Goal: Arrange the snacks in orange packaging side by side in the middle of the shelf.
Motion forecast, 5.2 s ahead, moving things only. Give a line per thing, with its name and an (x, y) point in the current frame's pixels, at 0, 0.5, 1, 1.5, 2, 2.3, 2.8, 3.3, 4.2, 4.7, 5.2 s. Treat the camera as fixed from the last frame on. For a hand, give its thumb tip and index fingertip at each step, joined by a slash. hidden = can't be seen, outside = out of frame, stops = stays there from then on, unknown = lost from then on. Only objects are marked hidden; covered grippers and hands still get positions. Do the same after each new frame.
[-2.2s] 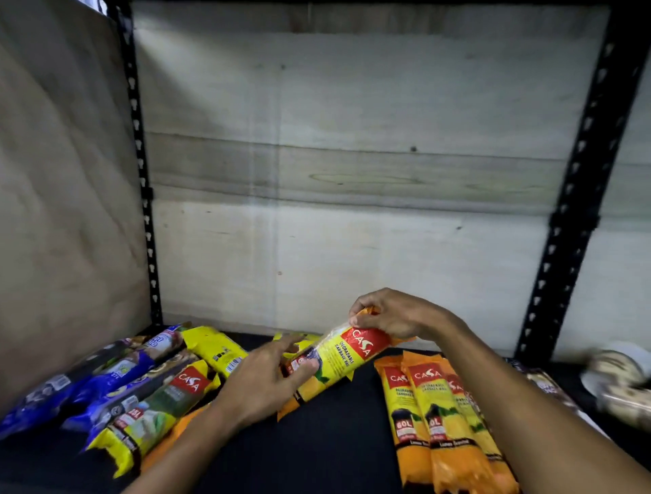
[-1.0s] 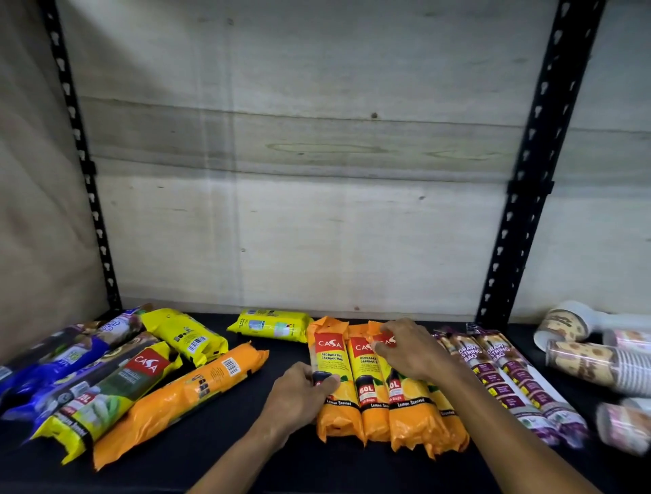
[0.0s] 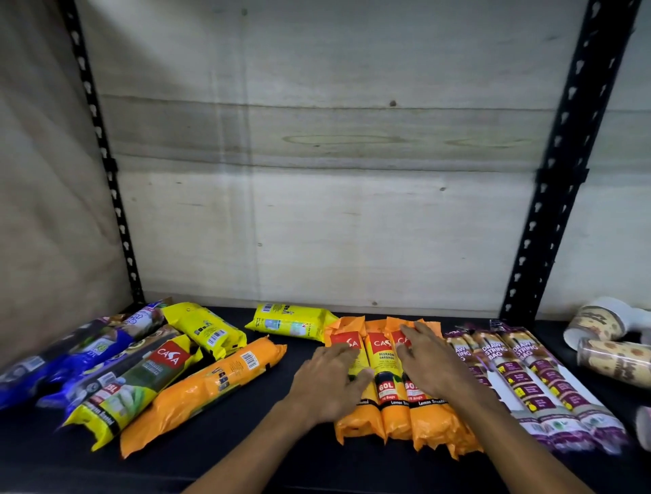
orange CASA pack: (355, 379) (326, 394) stops
orange CASA pack: (201, 393) (219, 380) (259, 358) (341, 369) (352, 324) (365, 294) (375, 328) (356, 359) (376, 375) (373, 365) (364, 365)
left hand: (372, 367)/(358, 343) (238, 388)/(225, 352) (273, 334)/(266, 334) (286, 375)/(287, 365) (284, 387)/(282, 363) (284, 389)/(283, 364) (284, 386)/(282, 363) (285, 387)/(282, 363) (379, 356)/(363, 329) (389, 358)/(373, 321) (375, 355)/(356, 326)
right hand: (395, 339)/(403, 319) (393, 341)/(399, 321) (293, 323)/(316, 323) (327, 305)/(334, 315) (354, 272)/(362, 285) (393, 259)/(415, 262) (403, 325)/(404, 326) (342, 367)/(374, 343) (397, 361)/(408, 329) stops

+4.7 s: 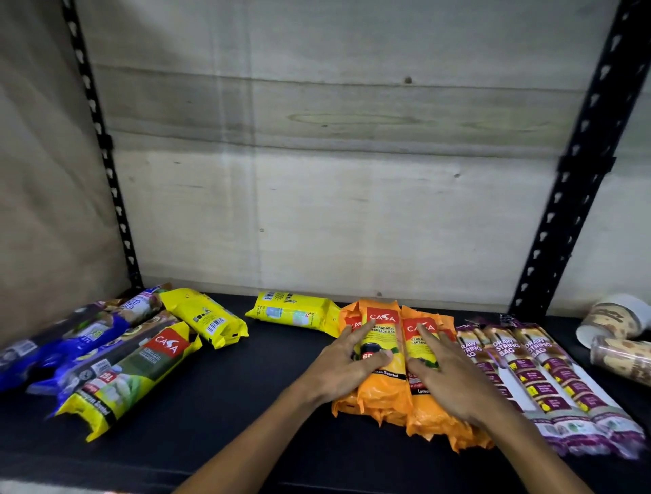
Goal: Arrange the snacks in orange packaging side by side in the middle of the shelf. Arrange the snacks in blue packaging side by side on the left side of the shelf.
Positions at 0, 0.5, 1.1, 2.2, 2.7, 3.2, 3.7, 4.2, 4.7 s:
yellow CASA pack: (204, 317) (204, 317) (204, 316) (251, 323) (240, 339) (248, 344) (278, 348) (280, 355) (273, 350)
yellow CASA pack: (295, 312) (295, 312) (278, 304) (312, 283) (304, 324) (304, 336) (314, 342) (320, 348) (323, 355)
left hand: (397, 353)/(379, 313) (382, 350)/(361, 318) (234, 303)/(211, 300) (264, 298)/(266, 271) (238, 311)/(253, 306) (257, 326)/(263, 307) (282, 328)/(286, 312) (290, 333)/(290, 317) (124, 333)/(133, 325)
right hand: (404, 353)/(419, 317) (405, 352)/(416, 321) (283, 321)/(295, 289) (306, 288)/(320, 254) (285, 337)/(298, 302) (257, 377)/(297, 327) (285, 378)/(302, 345) (289, 382)/(305, 354) (169, 345)/(203, 345)

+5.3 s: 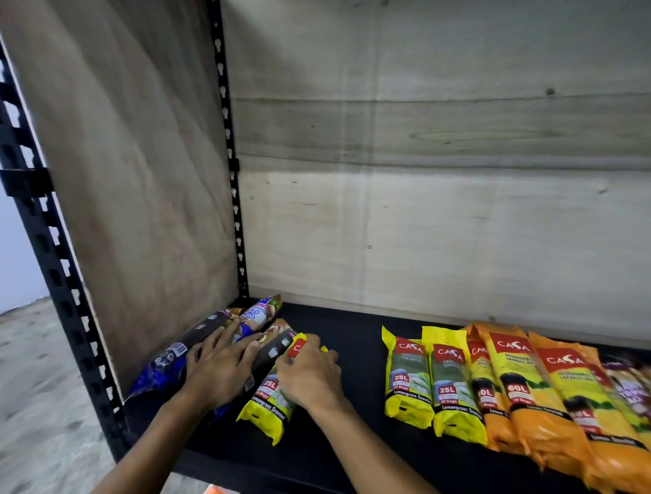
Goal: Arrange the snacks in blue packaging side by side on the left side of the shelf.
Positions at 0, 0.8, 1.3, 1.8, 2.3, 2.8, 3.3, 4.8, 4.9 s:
yellow CASA pack: (283, 387) (361, 375) (363, 382) (351, 359) stops
blue CASA pack: (260, 356) (260, 356) (260, 356) (242, 367) (260, 358) (295, 276) (285, 333) (279, 337) (268, 343)
left hand: (254, 340)/(258, 328) (256, 340)/(256, 330) (257, 339)/(256, 330) (226, 336)/(226, 328) (228, 342)/(229, 330) (233, 350)/(232, 332) (230, 347)/(233, 329) (229, 349)/(229, 337) (229, 347)/(230, 336)
right hand: (280, 352)/(310, 338) (354, 349)/(351, 330) (348, 341)/(357, 326) (263, 321)/(297, 322) (267, 311)/(302, 304) (292, 295)/(297, 258) (276, 360)/(268, 323) (300, 357)/(270, 332) (294, 366)/(257, 345)

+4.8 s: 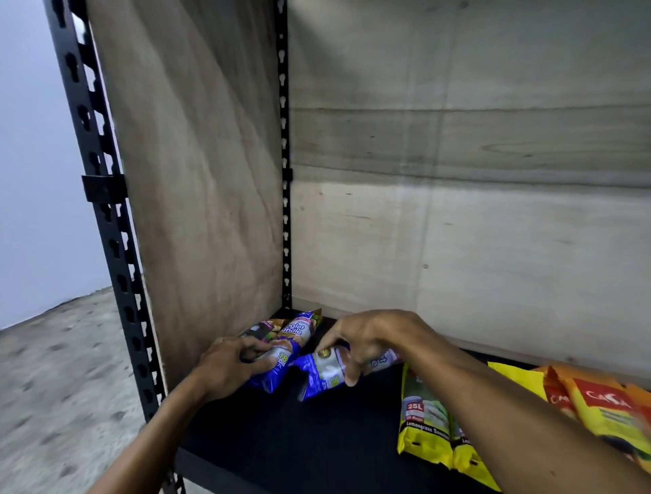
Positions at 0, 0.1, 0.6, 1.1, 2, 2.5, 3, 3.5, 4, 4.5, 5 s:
blue CASA pack: (341, 367) (329, 373) (327, 382) (348, 397) (389, 424) (377, 395) stops
blue CASA pack: (286, 348) (286, 348) (289, 350) (321, 364) (351, 384) (338, 384) stops
blue CASA pack: (252, 336) (252, 336) (252, 336) (252, 336) (252, 336) (226, 363) (235, 349) (286, 304) (298, 305) (285, 313) (315, 316)
left hand: (275, 365)/(274, 352) (275, 363)/(275, 351) (278, 358)/(273, 337) (313, 370)/(311, 347) (355, 405)/(347, 374) (292, 415)/(296, 386) (295, 417)/(298, 385) (292, 402)/(293, 388) (298, 355)/(287, 336) (276, 350)/(266, 322) (287, 304)/(268, 289)
right hand: (350, 384)/(317, 351) (343, 392)/(303, 364) (316, 355)/(336, 342) (330, 375)/(346, 353) (363, 381)/(378, 367) (275, 336)/(280, 327) (267, 358)/(245, 334) (304, 333)/(300, 311) (301, 320)/(298, 320) (322, 280)/(325, 282) (332, 341)/(316, 339)

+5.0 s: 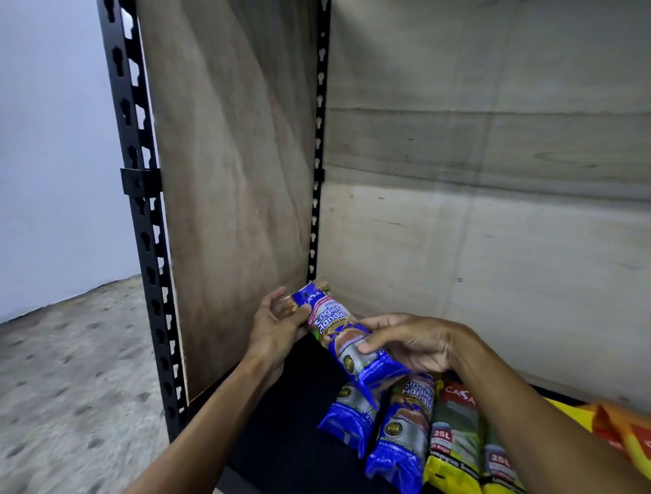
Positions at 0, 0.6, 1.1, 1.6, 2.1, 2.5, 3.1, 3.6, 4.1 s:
blue CASA pack: (405, 430) (405, 430) (405, 430) (405, 430) (419, 449) (427, 452) (427, 443) (440, 440) (487, 482)
blue CASA pack: (353, 410) (353, 410) (353, 410) (353, 410) (353, 410) (367, 394) (372, 406) (375, 407) (376, 429)
blue CASA pack: (344, 338) (337, 325) (317, 363) (326, 371) (330, 373) (333, 375) (336, 375) (343, 374) (328, 381)
left hand: (310, 308)/(291, 291) (321, 359)/(314, 339) (301, 387)/(298, 374) (311, 393)/(308, 387) (344, 354)/(335, 332) (362, 376)/(354, 360) (375, 396)/(369, 365) (378, 395)/(371, 362) (424, 378)/(402, 345)
right hand: (355, 353)/(337, 347) (327, 308)/(327, 313) (340, 317)/(345, 325) (351, 327)/(364, 331) (382, 364)/(399, 348) (380, 397)/(392, 391) (388, 396)/(402, 383) (385, 393)/(402, 372) (476, 396)/(493, 385)

